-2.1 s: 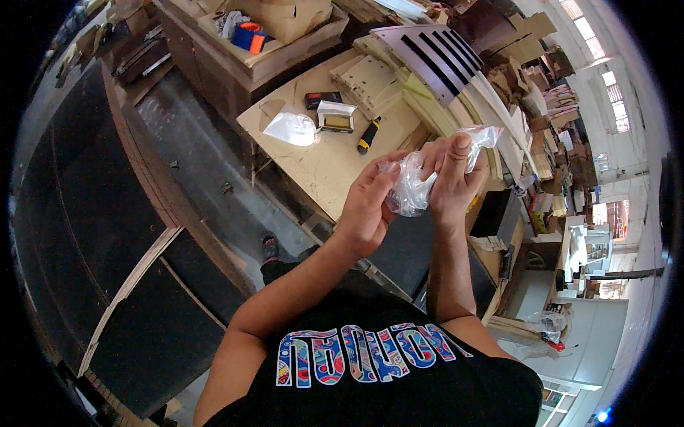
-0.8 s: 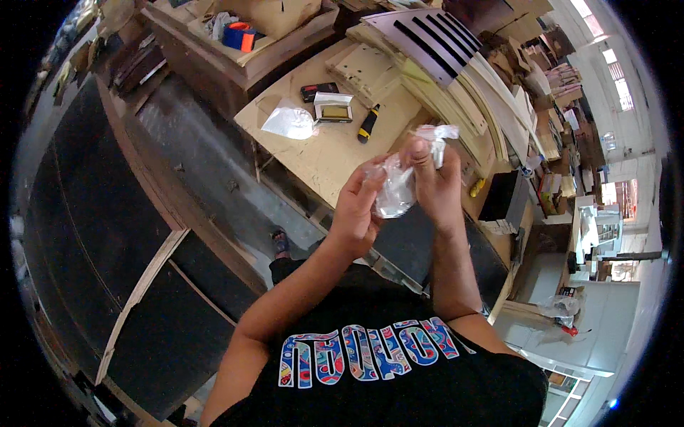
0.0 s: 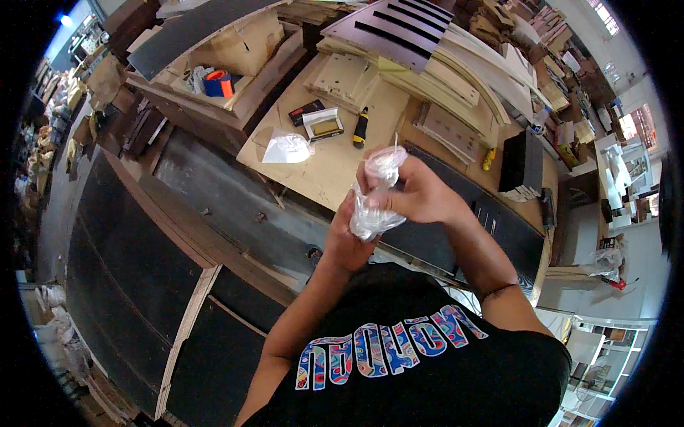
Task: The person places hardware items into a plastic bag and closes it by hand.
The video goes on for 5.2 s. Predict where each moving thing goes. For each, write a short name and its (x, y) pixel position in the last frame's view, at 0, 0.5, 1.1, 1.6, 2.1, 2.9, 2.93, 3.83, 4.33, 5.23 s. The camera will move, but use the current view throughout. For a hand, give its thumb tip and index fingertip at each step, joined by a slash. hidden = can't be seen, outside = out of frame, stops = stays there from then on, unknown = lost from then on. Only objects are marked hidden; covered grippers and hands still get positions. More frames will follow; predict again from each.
clear plastic bag of white hardware parts: (375, 208) (396, 212) (396, 202) (397, 206) (413, 207) (448, 215) (445, 215) (429, 221) (435, 231) (439, 235)
left hand: (349, 193)/(374, 180) (377, 196)/(396, 184) (393, 202)/(389, 183) (397, 204)/(398, 177) (412, 205)/(419, 185) (432, 205)/(442, 200) (431, 205)/(441, 200) (424, 202)/(439, 203) (436, 213)/(449, 218) (432, 217)/(445, 227)
right hand: (369, 195)/(369, 186) (402, 176)/(398, 191) (412, 150)/(401, 159) (413, 148)/(405, 169) (426, 164)/(429, 171) (443, 228)/(458, 203) (440, 228)/(455, 203) (440, 218)/(441, 212) (457, 228)/(448, 229) (457, 206)/(454, 204)

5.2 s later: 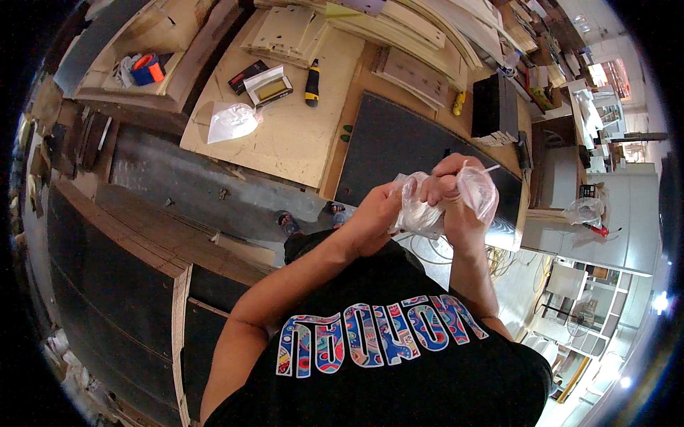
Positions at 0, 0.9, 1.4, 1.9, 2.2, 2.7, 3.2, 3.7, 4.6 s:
clear plastic bag of white hardware parts: (421, 205) (412, 203) (352, 169) (359, 169) (379, 175) (385, 178) (387, 170) (394, 186) (392, 193)
left hand: (409, 181)/(425, 190) (400, 195)/(409, 183) (351, 187)/(356, 160) (348, 175)/(366, 160) (366, 173)/(381, 155) (386, 178)/(387, 152) (389, 186)/(373, 147) (407, 195)/(394, 158) (409, 206)/(408, 176)
right hand: (444, 178)/(438, 171) (504, 151)/(502, 133) (433, 160)/(453, 138) (405, 175)/(409, 130) (385, 176)/(380, 163) (400, 159)/(392, 147) (405, 156)/(401, 135) (429, 180)/(419, 150) (401, 159)/(390, 148)

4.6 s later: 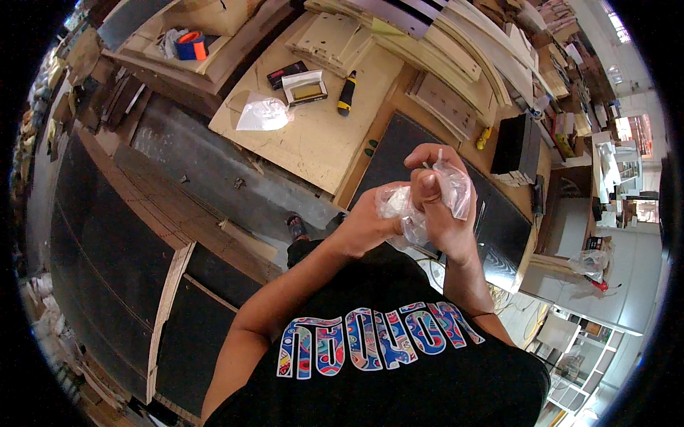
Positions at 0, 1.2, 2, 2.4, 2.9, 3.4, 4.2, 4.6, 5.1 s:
clear plastic bag of white hardware parts: (405, 208) (388, 204) (301, 186) (301, 186) (307, 199) (327, 195) (370, 211) (366, 217) (311, 212)
black and yellow utility knife: (347, 93) (347, 93) (347, 93) (347, 93) (343, 94) (416, 107) (426, 216) (432, 220) (395, 138)
left hand: (419, 224)/(423, 196) (386, 213)/(400, 186) (284, 194)/(297, 171) (279, 199)/(298, 173) (304, 206)/(302, 174) (326, 192)/(323, 172) (381, 238)/(367, 185) (375, 235)/(362, 194) (311, 218)/(309, 191)
right hand: (420, 175)/(411, 164) (423, 176)/(429, 172) (373, 169)/(369, 156) (355, 168)/(356, 153) (335, 108)/(340, 97) (430, 126)/(413, 103) (431, 236)/(420, 213) (441, 238)/(430, 215) (395, 142)/(395, 135)

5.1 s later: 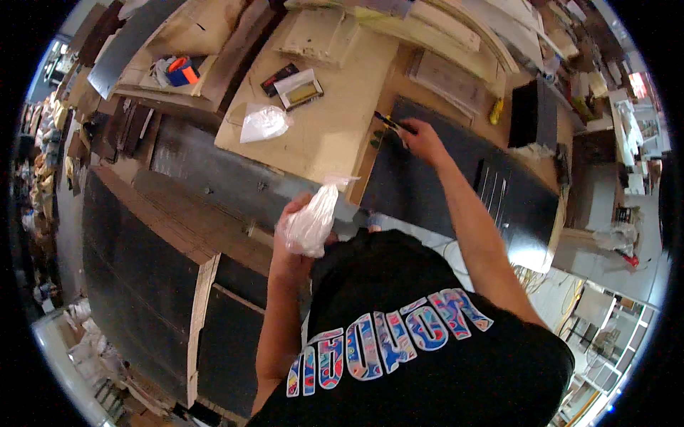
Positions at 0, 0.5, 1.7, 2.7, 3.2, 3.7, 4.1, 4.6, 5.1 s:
clear plastic bag of white hardware parts: (313, 220) (298, 231) (292, 253) (286, 243) (323, 229) (327, 231) (332, 234) (340, 230) (348, 221)
black and yellow utility knife: (398, 127) (378, 149) (356, 215) (362, 223) (356, 241) (350, 240) (355, 244) hidden hidden
left hand: (312, 227)/(311, 198) (290, 244)/(299, 208) (295, 254)/(295, 227) (285, 254)/(287, 215) (328, 237)/(327, 202) (332, 248)/(333, 202) (341, 247)/(337, 203) (334, 236)/(335, 211) (345, 229)/(349, 204)
right hand: (400, 130)/(399, 122) (378, 141)/(372, 140) (352, 155)/(326, 166) (360, 212)/(355, 216) (386, 245)/(365, 229) (372, 246)/(356, 229) (376, 249)/(361, 234) (378, 244)/(368, 233) (387, 241)/(379, 227)

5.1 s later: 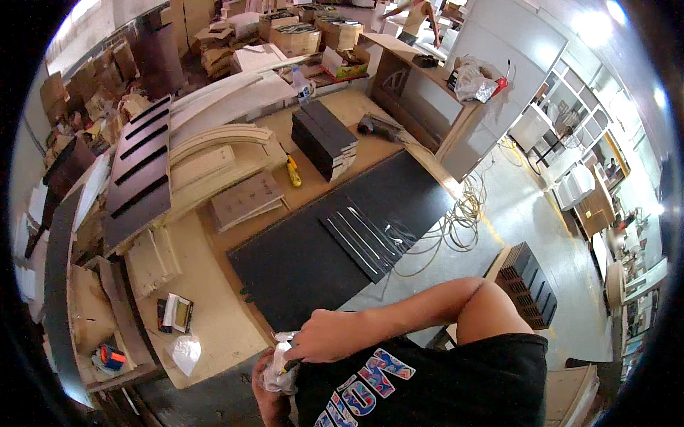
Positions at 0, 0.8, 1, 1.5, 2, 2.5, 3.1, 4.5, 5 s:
clear plastic bag of white hardware parts: (280, 368) (305, 310) (337, 287) (408, 253) (356, 274) (335, 283) (319, 299) (312, 316) (320, 317)
black and yellow utility knife: hidden (368, 289) (385, 276) (469, 301) (411, 280) (386, 266) (363, 246) (348, 307) (339, 316)
left hand: (281, 376)/(270, 358) (307, 299)/(309, 290) (354, 271)/(354, 265) (426, 271)/(423, 269) (350, 260)/(357, 261) (321, 273)/(329, 259) (292, 329)/(304, 279) (278, 327)/(306, 293) (286, 322)/(316, 294)
right hand: (310, 357)/(296, 355) (362, 308)/(355, 295) (371, 287)/(363, 269) (468, 287)/(454, 293) (405, 268)/(393, 270) (372, 254)/(365, 254) (340, 252)/(340, 251) (379, 297)/(359, 289) (370, 309)/(347, 301)

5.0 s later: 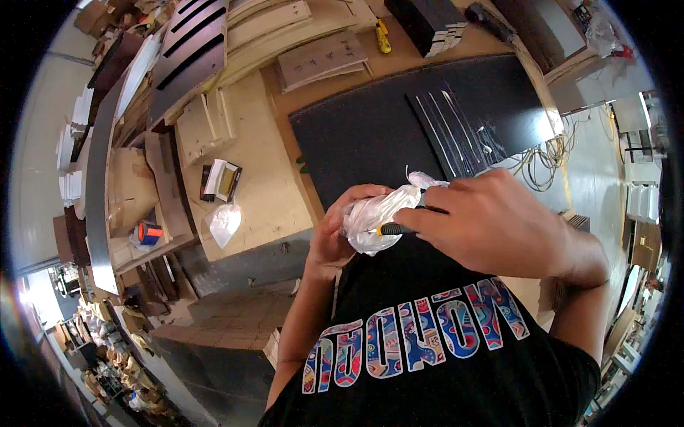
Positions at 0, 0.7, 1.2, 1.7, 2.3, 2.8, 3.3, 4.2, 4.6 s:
clear plastic bag of white hardware parts: (377, 217) (383, 231) (379, 240) (383, 243) (385, 247) (390, 249) (386, 253) (377, 243) (376, 241)
black and yellow utility knife: (402, 228) (429, 216) (415, 223) (419, 227) (422, 229) (424, 238) (431, 243) (413, 255) (411, 260)
left hand: (334, 215)/(380, 185) (359, 223)/(388, 182) (359, 223)/(392, 195) (346, 207)/(395, 190) (351, 215)/(397, 193) (356, 212)/(404, 206) (347, 212)/(400, 210) (322, 210)/(363, 195) (321, 204)/(360, 193)
right hand: (442, 231)/(419, 212) (447, 222)/(429, 205) (436, 228)/(414, 213) (441, 232)/(419, 217) (440, 232)/(419, 220) (447, 241)/(428, 231) (463, 246)/(440, 234) (456, 261)/(432, 245) (451, 265)/(431, 249)

